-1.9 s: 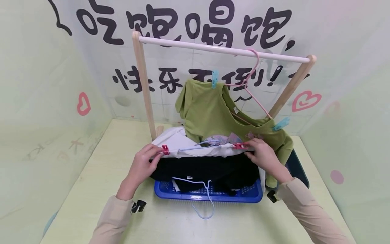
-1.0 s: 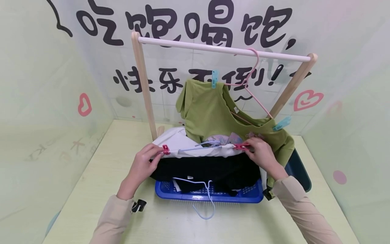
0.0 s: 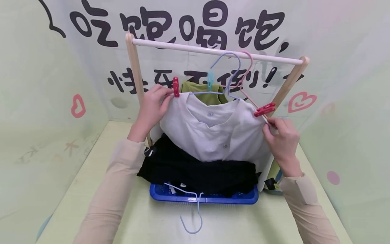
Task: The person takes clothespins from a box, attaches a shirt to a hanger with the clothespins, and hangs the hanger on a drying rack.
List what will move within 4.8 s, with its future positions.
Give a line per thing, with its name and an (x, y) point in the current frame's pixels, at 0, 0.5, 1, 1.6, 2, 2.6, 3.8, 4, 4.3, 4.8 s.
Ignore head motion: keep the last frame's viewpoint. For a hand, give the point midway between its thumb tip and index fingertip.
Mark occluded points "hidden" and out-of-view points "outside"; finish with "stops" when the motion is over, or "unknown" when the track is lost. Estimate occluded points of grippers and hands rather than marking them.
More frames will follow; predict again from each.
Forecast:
red clothespin: (176, 87) (180, 68) (177, 76) (177, 80) (180, 79) stops
red clothespin: (265, 110) (269, 94) (260, 102) (255, 105) stops
left hand: (168, 94) (171, 76) (169, 82) (170, 86) (173, 86) (166, 103) (144, 170) (143, 175) stops
right hand: (263, 121) (266, 108) (258, 114) (253, 116) (254, 116) (263, 127) (281, 169) (279, 176) (280, 181) (280, 180)

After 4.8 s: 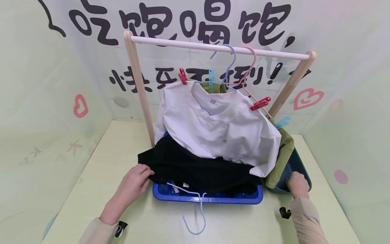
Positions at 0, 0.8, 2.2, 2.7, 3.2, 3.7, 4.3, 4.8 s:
black shirt on blue hanger: (200, 174) (200, 173) (203, 170) (204, 170) (203, 171) (199, 174) (210, 173) (207, 172)
translucent gray clothespin: hidden (292, 174) (276, 170) (242, 169) (215, 166) (189, 163) (163, 157) (158, 162)
left hand: (146, 175) (145, 169) (144, 161) (144, 161) (143, 162) stops
right hand: (285, 180) (286, 172) (271, 168) (239, 168) (212, 165) (186, 163) (158, 155) (150, 160)

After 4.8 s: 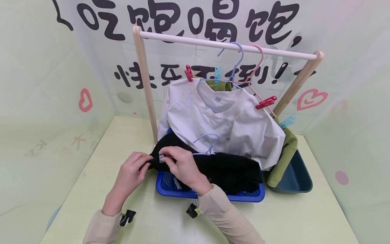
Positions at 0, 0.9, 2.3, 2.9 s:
right hand: (155, 155) (162, 157) (246, 166) (287, 161)

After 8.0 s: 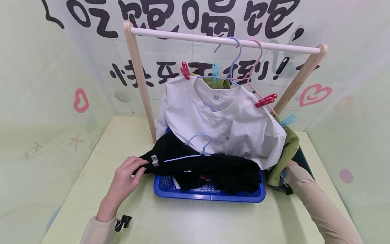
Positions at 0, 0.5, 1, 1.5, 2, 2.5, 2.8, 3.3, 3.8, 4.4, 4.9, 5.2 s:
translucent gray clothespin: (155, 161) (155, 161) (155, 161) (155, 161) (155, 161) (155, 161) (155, 161) (155, 161) (155, 161) (155, 161) (152, 144) (153, 125)
translucent gray clothespin: hidden hidden (292, 163) (287, 171) (256, 160) (230, 153) (227, 154) (226, 156) (226, 157) (226, 157) (233, 146) (240, 134)
left hand: (141, 165) (141, 165) (141, 165) (142, 165) (141, 166) (141, 166) (141, 167) (141, 167) (141, 166) (141, 166) (138, 150) (137, 132)

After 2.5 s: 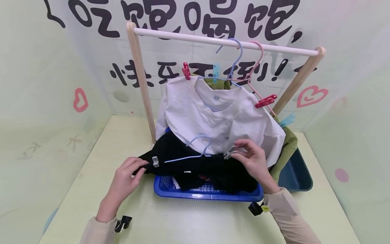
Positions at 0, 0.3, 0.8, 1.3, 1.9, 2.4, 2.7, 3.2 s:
black shirt on blue hanger: (204, 169) (203, 169) (204, 170) (202, 170) (203, 170) (202, 166) (204, 161) hidden
translucent gray clothespin: (155, 161) (155, 161) (155, 161) (155, 161) (155, 161) (154, 143) (154, 124) hidden
translucent gray clothespin: (230, 153) (227, 154) (226, 156) (226, 157) (226, 157) (233, 146) (240, 134) hidden
left hand: (141, 166) (141, 166) (141, 166) (142, 166) (141, 166) (139, 150) (139, 131) unknown
right hand: (229, 151) (226, 152) (224, 155) (225, 152) (228, 162) (237, 154) (245, 145) unknown

